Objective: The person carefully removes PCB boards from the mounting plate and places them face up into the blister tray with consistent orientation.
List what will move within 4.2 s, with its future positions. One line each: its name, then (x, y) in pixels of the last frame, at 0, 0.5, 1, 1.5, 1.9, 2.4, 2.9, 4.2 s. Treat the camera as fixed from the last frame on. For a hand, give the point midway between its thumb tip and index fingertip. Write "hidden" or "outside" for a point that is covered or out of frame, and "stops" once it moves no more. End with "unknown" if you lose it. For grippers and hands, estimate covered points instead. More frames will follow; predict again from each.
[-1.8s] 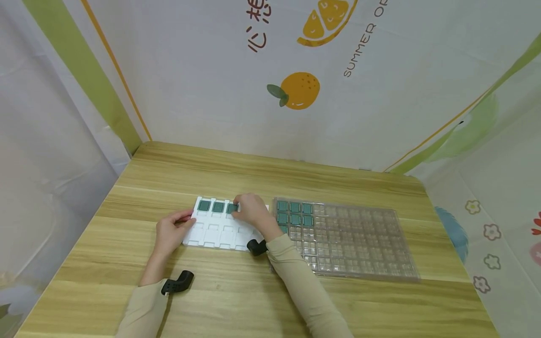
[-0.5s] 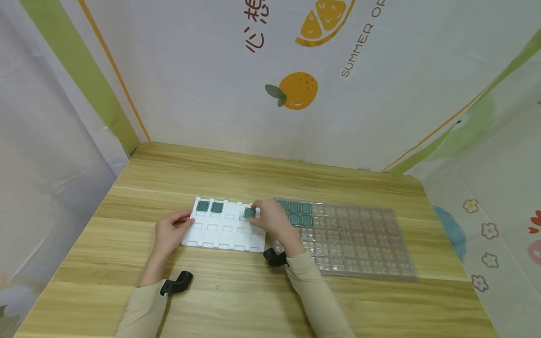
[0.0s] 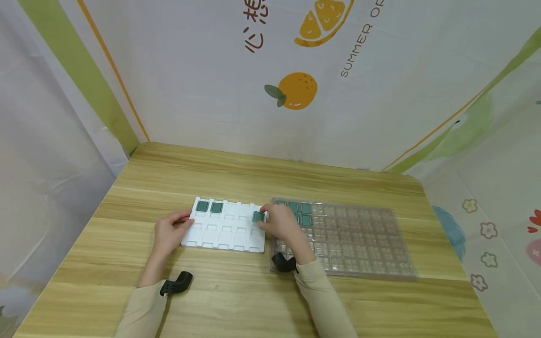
small square green PCB board: (258, 217) (272, 219) (282, 224) (291, 228) (293, 230) stops
right hand: (256, 218) (267, 222) (278, 227) (288, 231) (290, 232) (292, 233) (286, 229) (238, 214)

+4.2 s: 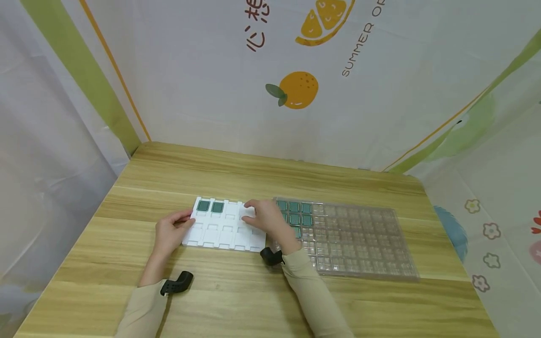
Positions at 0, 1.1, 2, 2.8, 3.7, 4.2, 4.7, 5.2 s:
small square green PCB board: (218, 207) (217, 206) (218, 206) (234, 209) (262, 212) (279, 218) (301, 225) (308, 231)
right hand: (239, 213) (215, 207) (214, 207) (230, 210) (258, 214) (275, 219) (296, 227) (305, 233)

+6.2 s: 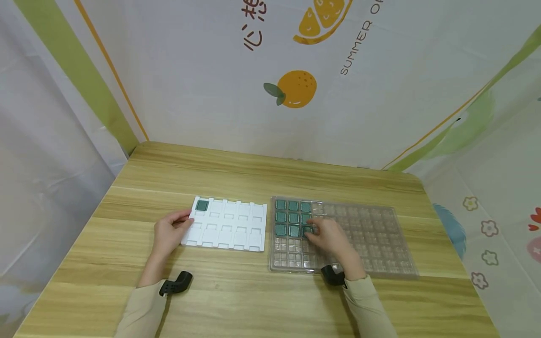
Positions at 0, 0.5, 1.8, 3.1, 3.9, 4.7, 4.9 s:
small square green PCB board: (202, 205) (202, 205) (202, 205) (202, 204) (203, 204) (219, 207) (225, 208)
right hand: (302, 229) (284, 220) (228, 206) (199, 206) (200, 205) (216, 209) (222, 210)

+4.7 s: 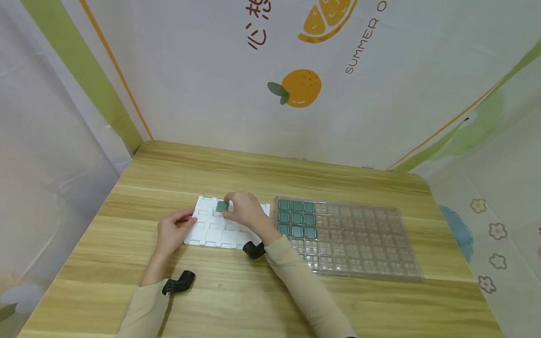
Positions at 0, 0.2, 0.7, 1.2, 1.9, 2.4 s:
small square green PCB board: (222, 207) (228, 207) (247, 214) (269, 221) (295, 233) (298, 241)
right hand: (219, 208) (225, 210) (245, 216) (265, 223) (288, 235) (295, 244)

